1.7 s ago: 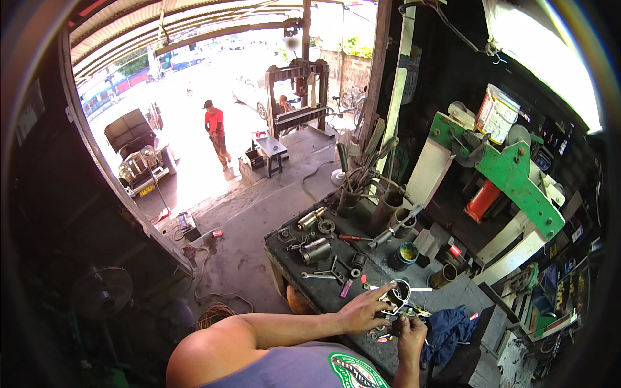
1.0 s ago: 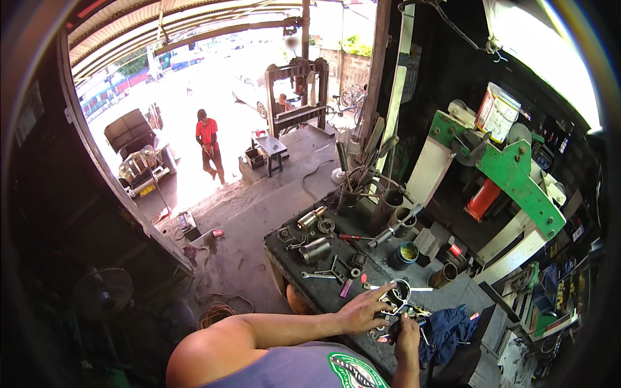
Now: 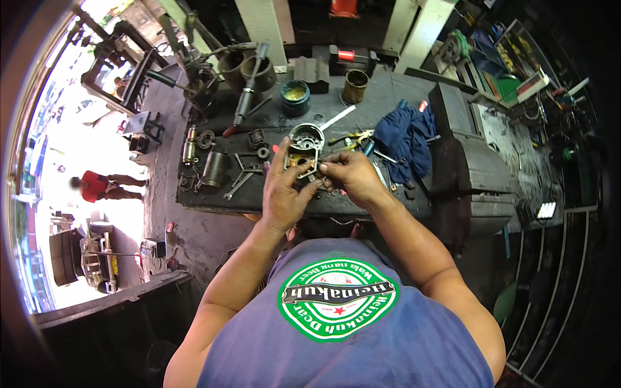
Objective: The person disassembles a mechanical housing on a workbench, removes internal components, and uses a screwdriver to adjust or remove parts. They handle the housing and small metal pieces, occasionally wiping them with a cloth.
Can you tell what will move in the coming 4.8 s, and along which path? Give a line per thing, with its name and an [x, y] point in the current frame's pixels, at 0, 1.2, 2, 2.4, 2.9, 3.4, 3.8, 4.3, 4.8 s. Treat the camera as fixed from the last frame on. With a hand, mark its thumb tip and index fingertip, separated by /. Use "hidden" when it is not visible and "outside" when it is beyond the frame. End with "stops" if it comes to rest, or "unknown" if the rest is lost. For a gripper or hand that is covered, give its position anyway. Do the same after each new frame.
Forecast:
right hand: [321, 165]/[320, 165] [337, 162]/[341, 156] [326, 169]/[327, 160] [327, 161]/[326, 164] [323, 161]/[330, 175] [333, 163]/[330, 170] [320, 165]/[328, 167] [319, 165]/[327, 164] [393, 157]/[397, 150]

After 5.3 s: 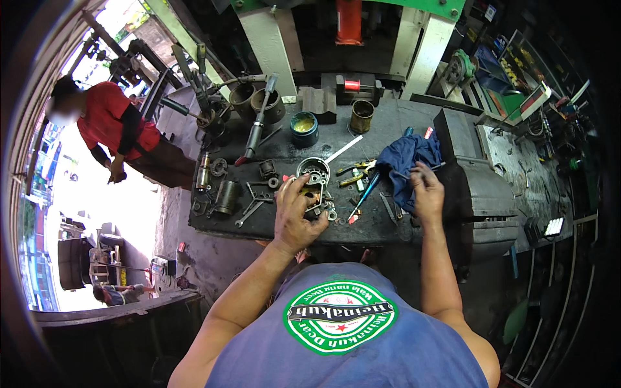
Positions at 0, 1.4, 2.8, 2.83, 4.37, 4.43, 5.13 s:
small thin metal wrench: hidden [351, 197] [364, 207] [372, 203] [388, 207] stops
left hand: [323, 213]/[314, 202] [336, 208]/[325, 194] [319, 214]/[308, 205] [319, 213]/[308, 204] [318, 217]/[307, 205] [319, 217]/[306, 205] [322, 213]/[308, 202]
right hand: [413, 171]/[413, 167] [351, 191]/[345, 199] [352, 213]/[356, 209] [367, 204]/[371, 201] [316, 207]/[321, 200] [316, 205]/[322, 200] [319, 193]/[322, 205]

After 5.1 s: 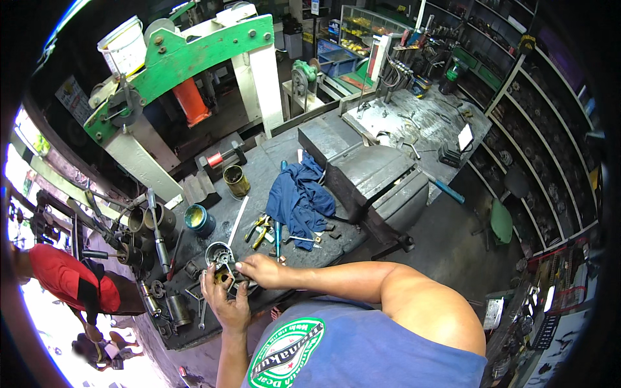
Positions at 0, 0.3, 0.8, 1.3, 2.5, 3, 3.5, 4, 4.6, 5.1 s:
silver metal housing: [222, 266] [225, 263] [233, 260] [234, 259] [231, 260] [235, 251] [235, 251] [235, 251] [234, 252] [232, 269]
left hand: [246, 283]/[231, 280] [246, 285]/[234, 279] [256, 280]/[238, 273] [256, 279]/[240, 274] [255, 281]/[238, 274] [257, 273]/[239, 265] [257, 271]/[240, 263] [256, 273]/[240, 266] [256, 274]/[239, 265] [245, 292]/[214, 283]
right hand: [236, 268]/[246, 275] [240, 272]/[244, 266] [249, 257]/[262, 269] [250, 257]/[262, 269] [249, 263]/[256, 261] [251, 248]/[262, 258] [250, 248]/[262, 261] [247, 250]/[259, 260] [251, 253]/[260, 259] [287, 267]/[295, 264]

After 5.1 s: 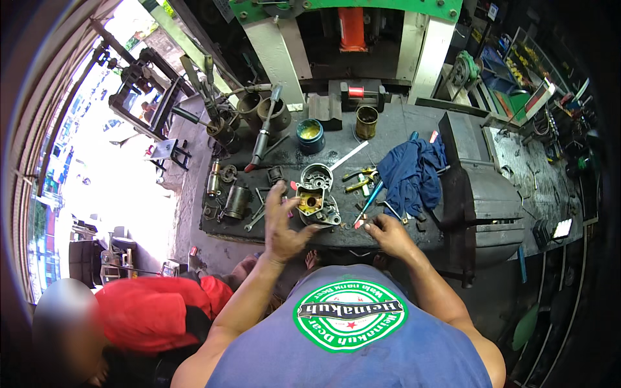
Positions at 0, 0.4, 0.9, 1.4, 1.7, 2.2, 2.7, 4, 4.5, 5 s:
left hand: [318, 225]/[295, 199] [267, 255]/[254, 249] [323, 246]/[321, 234] [361, 272]/[368, 261] [377, 316]/[387, 306] [387, 348]/[395, 338] outside outside/[417, 384] outside/[398, 387] outside/[396, 377]
right hand: [365, 227]/[373, 228] [382, 253]/[390, 249] [375, 250]/[384, 248] [384, 313]/[387, 316] [379, 354]/[384, 354] [346, 383]/[343, 383] outside unknown

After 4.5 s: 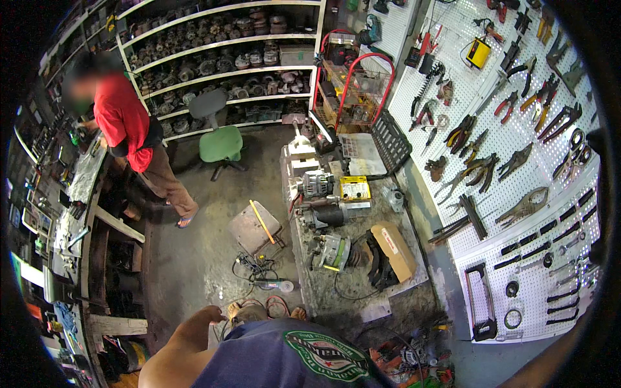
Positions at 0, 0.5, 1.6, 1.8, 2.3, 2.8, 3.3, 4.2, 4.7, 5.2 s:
ratchet wrench: hidden [590, 253] [95, 307] [79, 322] [67, 339] [59, 340] [62, 350] [67, 349] [64, 348] [61, 349]
left hand: [228, 321]/[219, 314] [217, 324]/[209, 318] [162, 376]/[164, 382] [136, 375]/[135, 381] unknown

